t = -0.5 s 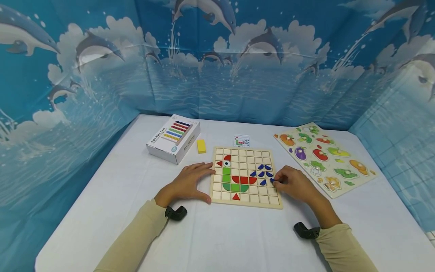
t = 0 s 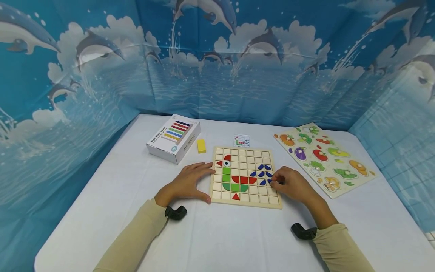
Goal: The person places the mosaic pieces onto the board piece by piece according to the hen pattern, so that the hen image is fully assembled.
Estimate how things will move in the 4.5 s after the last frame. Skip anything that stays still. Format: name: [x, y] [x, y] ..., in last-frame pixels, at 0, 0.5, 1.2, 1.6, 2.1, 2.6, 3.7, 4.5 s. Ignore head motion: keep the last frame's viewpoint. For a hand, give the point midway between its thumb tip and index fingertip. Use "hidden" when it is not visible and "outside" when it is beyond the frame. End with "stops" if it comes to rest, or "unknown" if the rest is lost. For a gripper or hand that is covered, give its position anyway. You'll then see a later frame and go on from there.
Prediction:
blue half-circle mosaic piece: hidden hidden [284, 185] [287, 182] [287, 183] [288, 183] [272, 189] [271, 189]
right hand: [278, 183] [279, 184] [288, 187] [292, 183] [295, 186] [295, 187] [281, 193] [279, 194]

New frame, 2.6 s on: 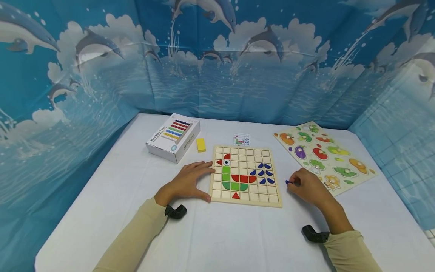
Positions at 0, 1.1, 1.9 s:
blue half-circle mosaic piece: [287, 182] [272, 188] [271, 188]
right hand: [295, 185] [281, 191] [279, 193]

